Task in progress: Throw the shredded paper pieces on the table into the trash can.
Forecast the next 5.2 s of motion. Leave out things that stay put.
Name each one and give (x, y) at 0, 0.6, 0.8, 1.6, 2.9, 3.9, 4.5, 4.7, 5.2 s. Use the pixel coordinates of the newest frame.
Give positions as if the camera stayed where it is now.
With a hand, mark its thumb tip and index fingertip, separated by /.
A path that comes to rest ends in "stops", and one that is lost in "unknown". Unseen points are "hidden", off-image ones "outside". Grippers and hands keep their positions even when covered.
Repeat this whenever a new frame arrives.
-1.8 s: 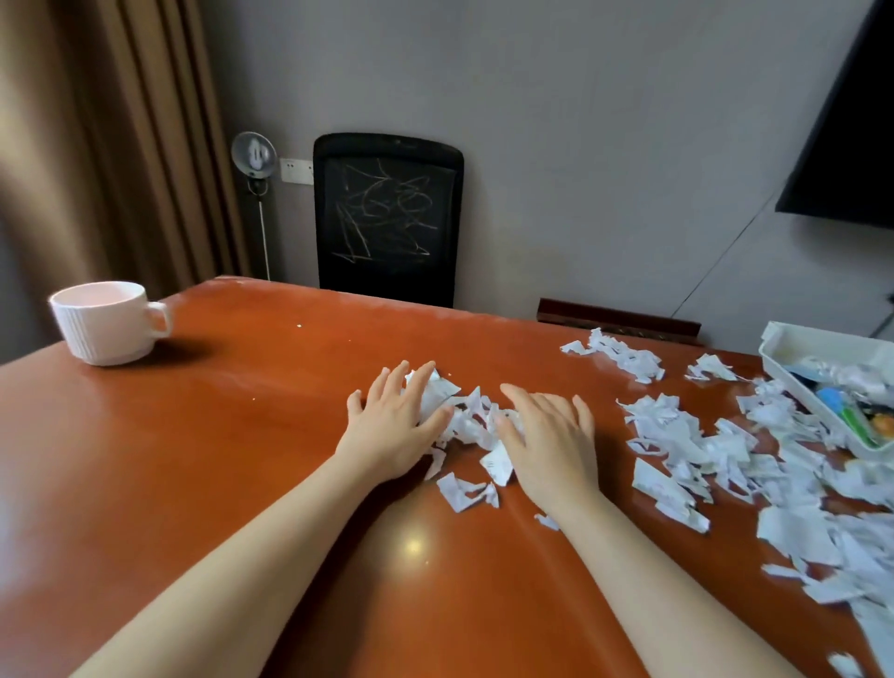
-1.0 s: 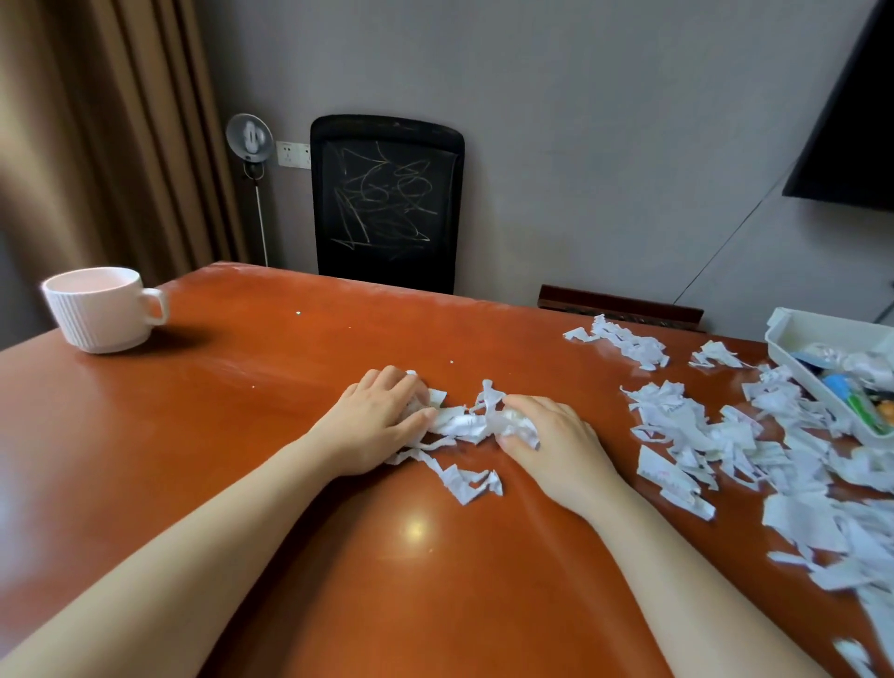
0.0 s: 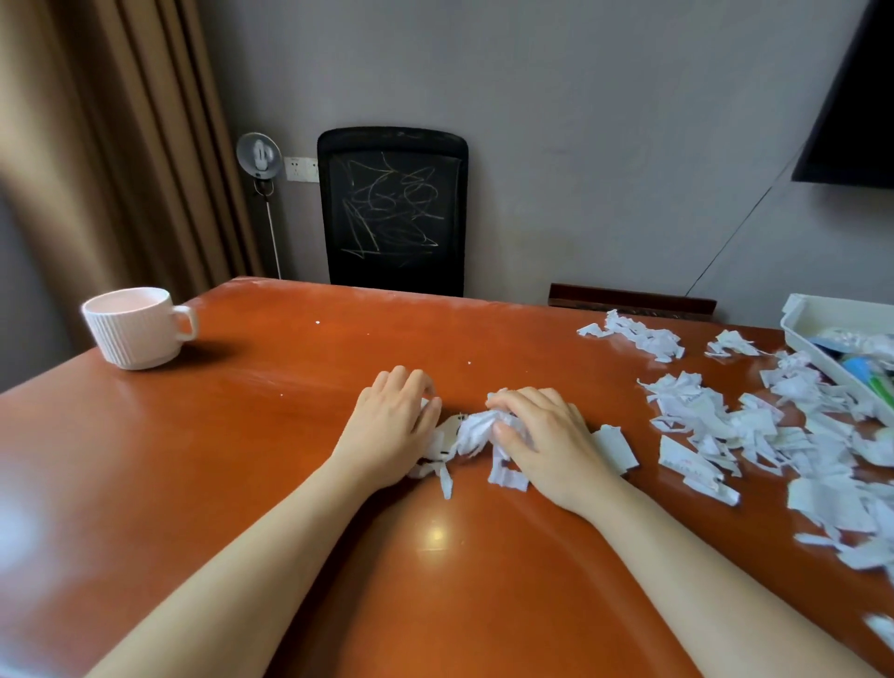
bunch of white paper scraps: (434, 440) (445, 454) (439, 450) (416, 423) (368, 430) outside outside outside outside
bunch of white printed paper scraps: (494, 432) (497, 442) (495, 445) (546, 435) (554, 439) outside outside outside outside
left hand: (441, 395)/(431, 393) (480, 479)/(463, 420) (472, 459)/(446, 429) (437, 399)/(402, 433) (385, 378)/(376, 425) outside outside outside outside
right hand: (495, 416)/(481, 401) (478, 446)/(475, 430) (473, 450)/(492, 448) (520, 371)/(545, 419) (550, 367)/(556, 397) outside outside outside outside

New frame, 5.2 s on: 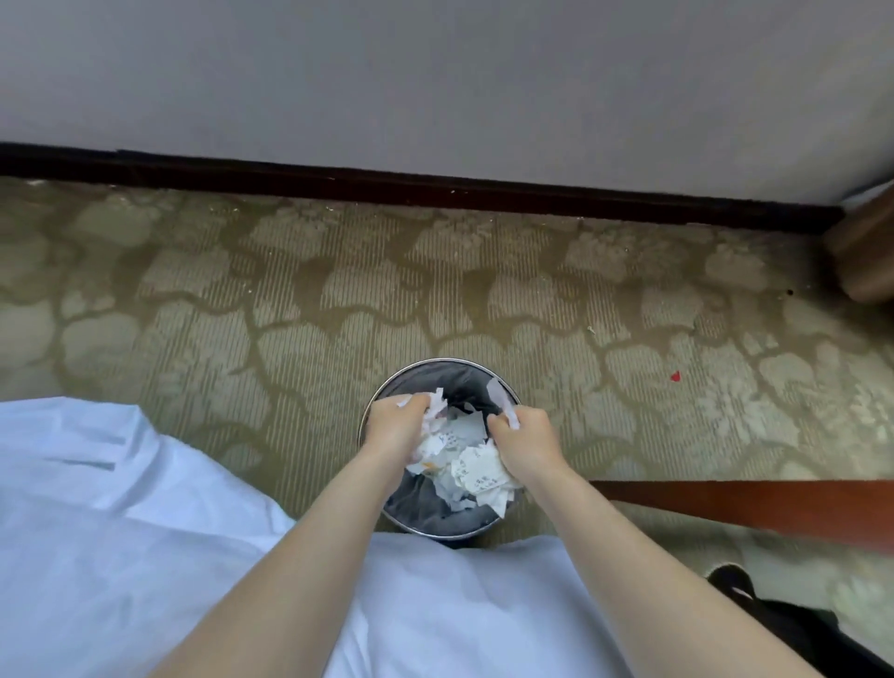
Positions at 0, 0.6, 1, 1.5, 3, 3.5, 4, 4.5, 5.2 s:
bunch of white paper scraps: (430, 419) (447, 441) hidden hidden hidden hidden hidden hidden hidden
bunch of white printed paper scraps: (485, 467) (467, 460) hidden hidden hidden hidden hidden hidden hidden
left hand: (424, 399)/(422, 408) (440, 394)/(446, 395) (533, 442)/(522, 430) outside unknown
right hand: (497, 419)/(506, 439) (486, 426)/(487, 415) (597, 474)/(582, 471) outside unknown

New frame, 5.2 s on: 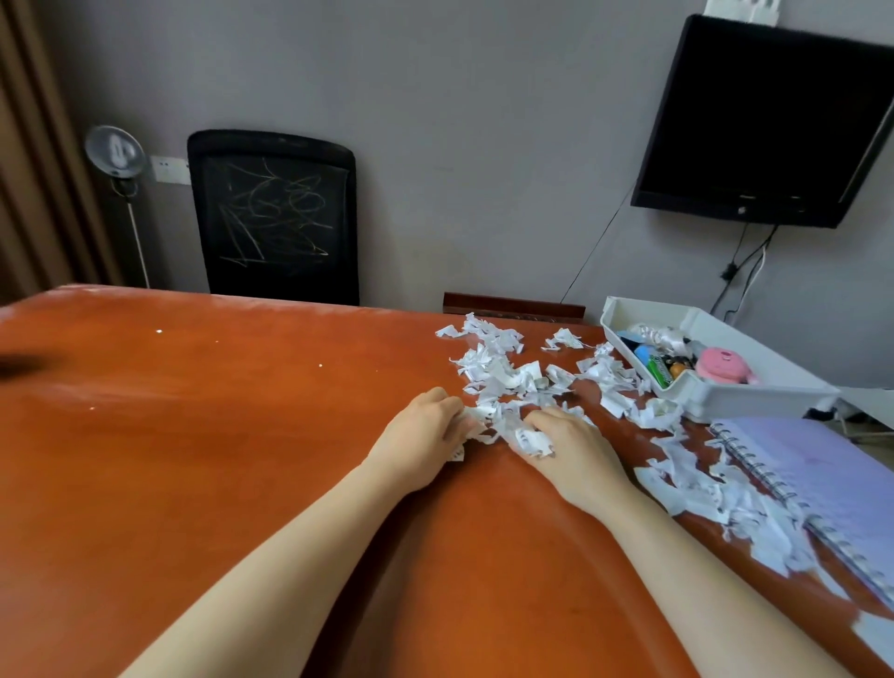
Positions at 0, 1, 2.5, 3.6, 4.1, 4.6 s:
wad of torn white notebook paper: (468, 424) (425, 426) outside hidden hidden hidden
bunch of white paper strips: (532, 436) (526, 448) outside hidden hidden hidden
left hand: (472, 414)/(450, 431) (411, 379)/(401, 419) outside unknown
right hand: (516, 439)/(522, 428) (503, 412)/(548, 441) outside unknown

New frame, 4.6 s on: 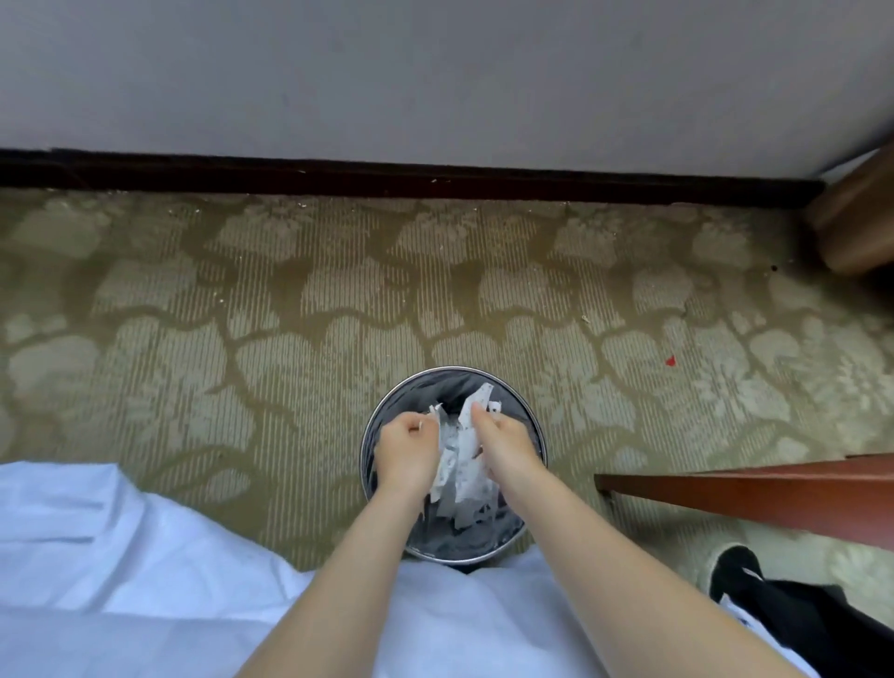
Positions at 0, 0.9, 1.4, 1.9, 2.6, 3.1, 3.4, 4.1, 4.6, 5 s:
left hand: (425, 416)/(438, 434) (591, 485)/(575, 482) unknown
right hand: (474, 407)/(482, 435) (677, 532)/(662, 536) unknown

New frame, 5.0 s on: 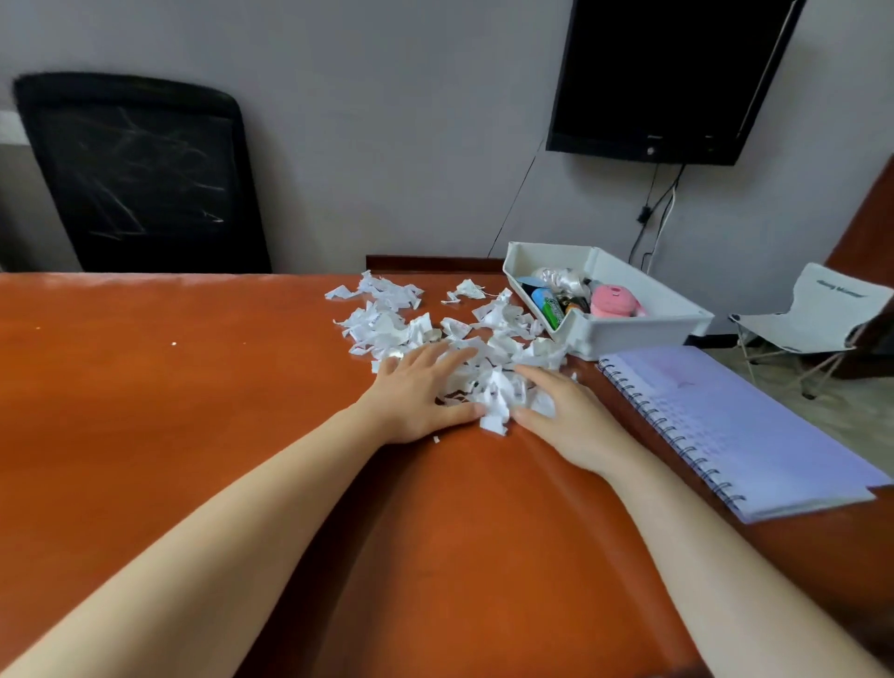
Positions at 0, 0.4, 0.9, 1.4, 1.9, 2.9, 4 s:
large clump of shredded white paper: (465, 377) (452, 375) (430, 366) (406, 357) (415, 372) (400, 354) (324, 344)
handful of shredded white paper: (514, 389) (480, 373) (470, 370) (438, 356) (444, 355) (486, 328) (443, 377)
left hand: (485, 405)/(476, 345) (475, 392)/(457, 355) (426, 365)/(415, 374) (408, 342)/(409, 339) (439, 355)/(429, 375) (403, 325)/(396, 356) (306, 314)/(314, 337)
right hand: (508, 406)/(507, 360) (479, 363)/(468, 349) (468, 380)/(479, 331) (441, 351)/(451, 354) (440, 360)/(446, 363) (493, 316)/(491, 327) (445, 351)/(454, 339)

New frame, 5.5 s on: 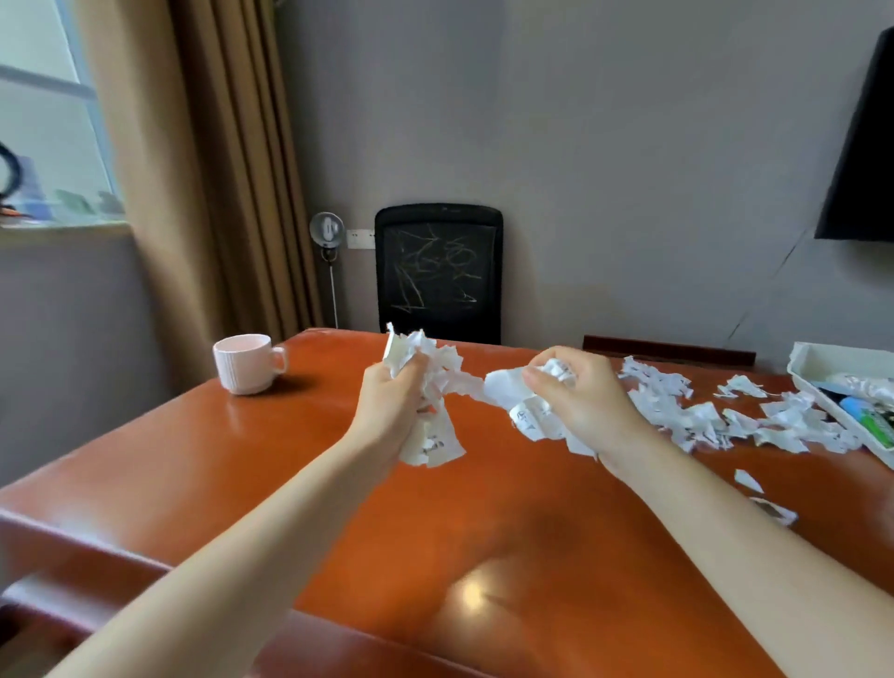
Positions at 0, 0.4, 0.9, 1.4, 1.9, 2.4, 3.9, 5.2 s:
large clump of shredded white paper: (427, 391) (174, 398) outside outside outside outside hidden hidden
handful of shredded white paper: (538, 405) (260, 433) outside outside outside outside hidden hidden
left hand: (416, 343)/(437, 356) (143, 365)/(178, 364) outside outside outside outside (70, 576)/(99, 574) (709, 453)/(662, 395)
right hand: (524, 362)/(518, 371) (249, 389)/(247, 409) outside outside outside outside (107, 546)/(107, 548) (745, 445)/(773, 405)

